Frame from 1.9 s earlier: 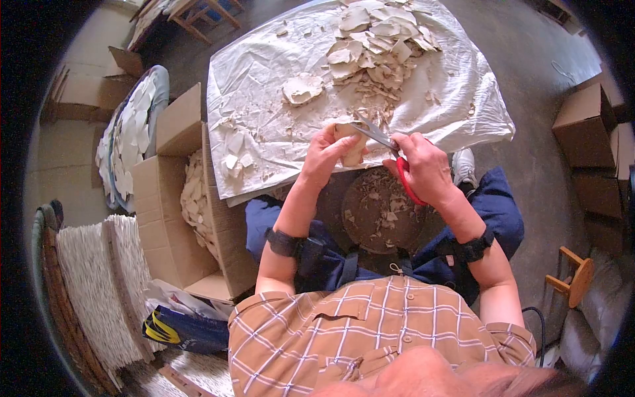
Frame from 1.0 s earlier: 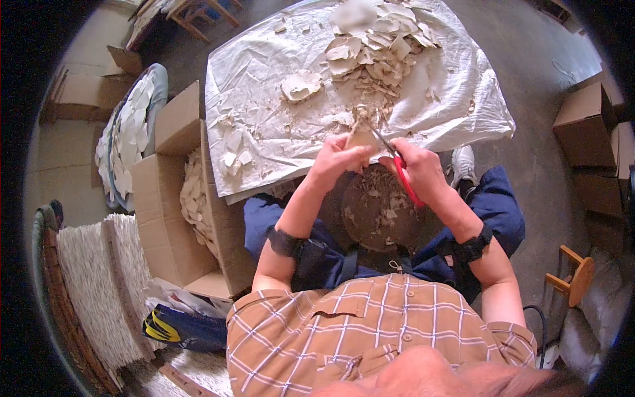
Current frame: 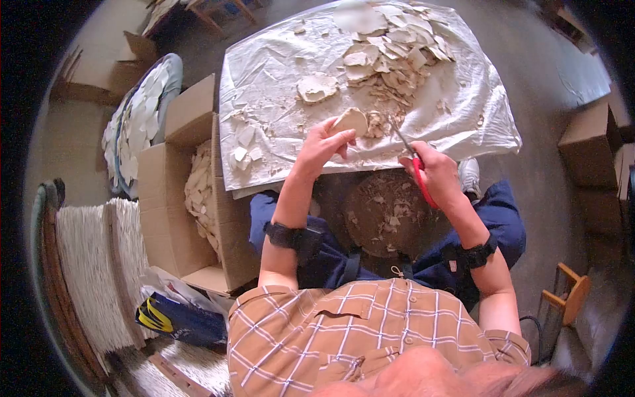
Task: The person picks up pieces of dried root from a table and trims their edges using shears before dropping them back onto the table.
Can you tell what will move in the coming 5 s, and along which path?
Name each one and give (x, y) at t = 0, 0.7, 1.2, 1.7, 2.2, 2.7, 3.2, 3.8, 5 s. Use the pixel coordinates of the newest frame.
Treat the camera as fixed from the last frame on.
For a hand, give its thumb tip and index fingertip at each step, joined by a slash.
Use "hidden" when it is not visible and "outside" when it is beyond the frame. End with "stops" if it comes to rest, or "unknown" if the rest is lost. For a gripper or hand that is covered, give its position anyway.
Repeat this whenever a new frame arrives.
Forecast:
red-handled shears: (414, 159) (417, 150) (417, 151) (399, 142) (402, 141) (394, 147) (407, 152) (409, 157) (416, 155)
large round dried root slice: (316, 88) (316, 88) (322, 86) (320, 77) (356, 117) (328, 112) (328, 113) (336, 121) (341, 117)
left hand: (354, 131)/(355, 127) (301, 88)/(292, 84) (321, 87)/(305, 80) (284, 66)/(298, 73) (335, 115)/(332, 106) (314, 112)/(307, 102) (317, 110)/(311, 100) (325, 115)/(323, 103) (332, 117)/(326, 106)
right hand: (402, 159)/(413, 149) (410, 155)/(421, 143) (414, 155)/(420, 146) (389, 148)/(403, 134) (385, 144)/(400, 127) (382, 151)/(396, 131) (395, 156)/(407, 134) (399, 162)/(409, 143) (405, 162)/(417, 144)

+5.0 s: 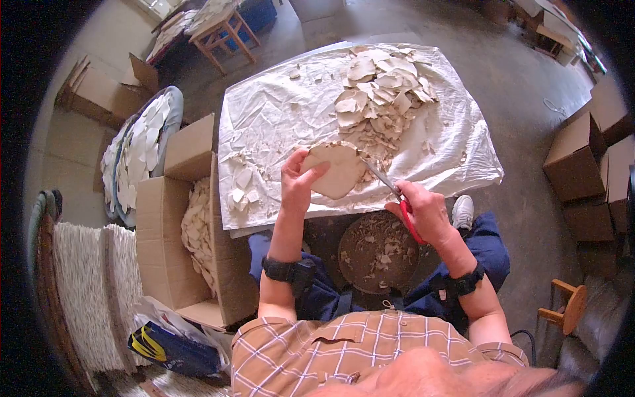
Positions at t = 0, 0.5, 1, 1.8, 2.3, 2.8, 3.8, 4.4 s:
red-handled shears: (401, 198) (403, 196) (414, 173) (406, 174) (381, 200) (374, 217) (380, 221) (393, 189)
large round dried root slice: (333, 170) (340, 163) (362, 179) (362, 175) (309, 150) (314, 158) (323, 169) (328, 154)
left hand: (325, 165)/(319, 155) (330, 161)/(324, 146) (352, 174)/(351, 159) (356, 179)/(358, 169) (298, 151)/(296, 146) (306, 154)/(299, 139) (321, 166)/(316, 147) (319, 151)/(308, 144)
right hand: (391, 205)/(401, 187) (392, 204)/(402, 188) (391, 186)/(399, 167) (397, 192)/(393, 170) (374, 211)/(376, 209) (372, 227)/(373, 230) (372, 238)/(379, 223) (377, 198)/(379, 184)

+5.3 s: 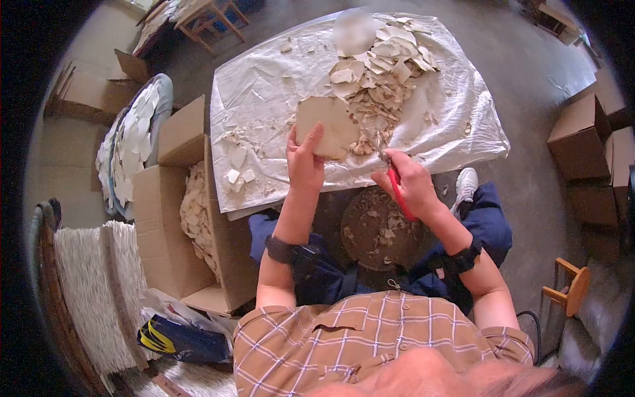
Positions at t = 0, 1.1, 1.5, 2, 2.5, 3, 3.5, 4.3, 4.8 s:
red-handled shears: (390, 169) (389, 165) (403, 157) (420, 144) (403, 164) (401, 165) (406, 159) (409, 157) (400, 168)
large round dried root slice: (326, 127) (328, 135) (341, 137) (346, 148) (334, 143) (342, 149) (367, 182) (350, 170) (340, 173)
left hand: (317, 125)/(310, 115) (322, 133)/(312, 125) (330, 136)/(321, 126) (343, 148)/(340, 130) (325, 143)/(319, 124) (328, 148)/(326, 127) (364, 181)/(367, 160) (348, 163)/(348, 152) (342, 165)/(342, 157)
right hand: (374, 175)/(387, 152) (379, 168)/(391, 160) (384, 160)/(393, 149) (405, 154)/(406, 143) (389, 171)/(403, 154) (386, 178)/(390, 172) (400, 173)/(397, 153) (400, 158)/(408, 140) (387, 177)/(395, 156)

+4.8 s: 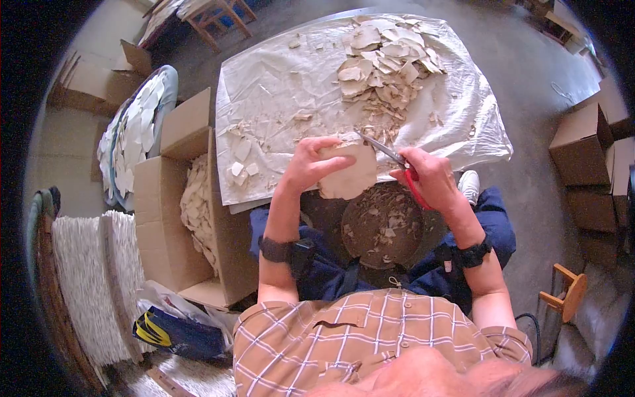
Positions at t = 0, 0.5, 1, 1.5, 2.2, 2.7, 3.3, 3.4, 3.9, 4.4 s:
red-handled shears: (406, 166) (408, 151) (408, 147) (409, 163) (404, 169) (404, 169) (404, 171) (406, 168) (398, 174) (393, 180)
large round dried root slice: (347, 168) (356, 127) (375, 170) (362, 150) (366, 156) (343, 139) (348, 140) (343, 139) (336, 134) (333, 131)
left hand: (350, 160)/(350, 152) (352, 138)/(352, 120) (377, 156)/(376, 142) (354, 130)/(352, 124) (358, 136)/(357, 130) (328, 122)/(326, 117) (331, 122)/(331, 118) (328, 120)/(330, 117) (319, 120)/(326, 114) (316, 119)/(316, 115)
right hand: (393, 174)/(402, 154) (390, 157)/(395, 145) (393, 159)/(399, 146) (396, 173)/(410, 149) (390, 177)/(405, 163) (390, 181)/(405, 158) (389, 176)/(402, 166) (390, 174)/(405, 162) (384, 182)/(399, 163) (379, 187)/(391, 174)

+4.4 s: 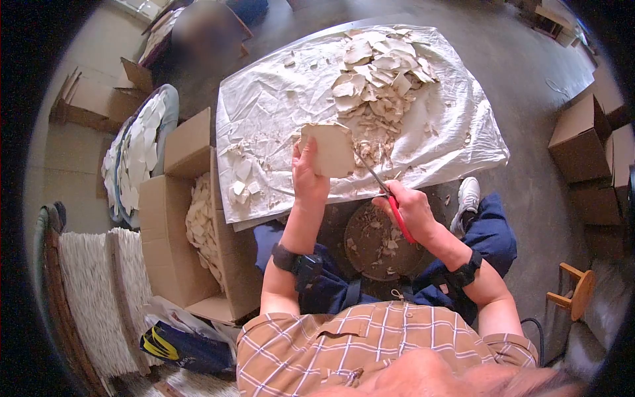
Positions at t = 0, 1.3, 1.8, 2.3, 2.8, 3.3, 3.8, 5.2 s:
red-handled shears: (388, 195) (399, 168) (399, 178) (394, 178) (394, 174) (391, 176) (393, 183) (406, 179)
large round dried root slice: (327, 150) (361, 169) (346, 162) (337, 142) (340, 145) (329, 144) (192, 168) hidden
left hand: (310, 138)/(310, 135) (350, 153)/(345, 145) (337, 146)/(332, 139) (323, 142)/(321, 133) (328, 150)/(326, 136) (319, 147)/(319, 137) (201, 173)/(209, 169) (329, 138)/(317, 127)
right hand: (374, 202)/(386, 188) (388, 187)/(387, 169) (387, 189)/(401, 168) (380, 187)/(394, 171) (382, 178)/(397, 164) (381, 184)/(393, 177) (387, 193)/(400, 183) (407, 189)/(411, 177)

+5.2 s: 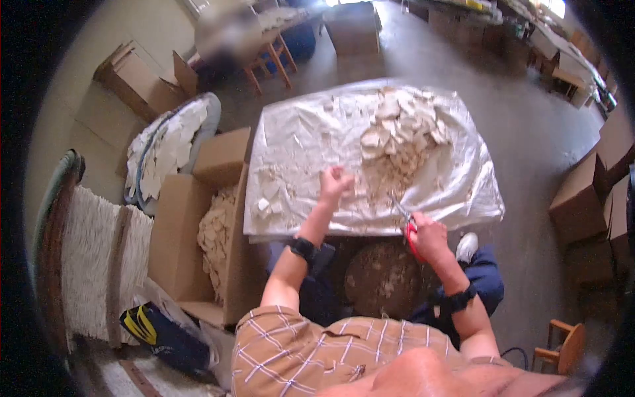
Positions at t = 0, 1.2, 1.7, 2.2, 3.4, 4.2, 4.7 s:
red-handled shears: (410, 220) (398, 216) (399, 215) (400, 212) (399, 213) (408, 212) (428, 213)
tiny dried root chip: hidden (348, 175) (360, 182) (363, 183) (370, 184) hidden hidden
left hand: (353, 177)/(344, 166) (340, 169)/(353, 170) (350, 176)/(356, 169) (369, 187)/(370, 180) (368, 185)/(373, 186) (285, 179)/(287, 179) (362, 188)/(361, 179)
right hand: (409, 229)/(415, 219) (386, 220)/(396, 215) (386, 220)/(397, 215) (388, 221)/(399, 210) (389, 220)/(403, 205) (396, 216)/(409, 210) (417, 216)/(430, 208)

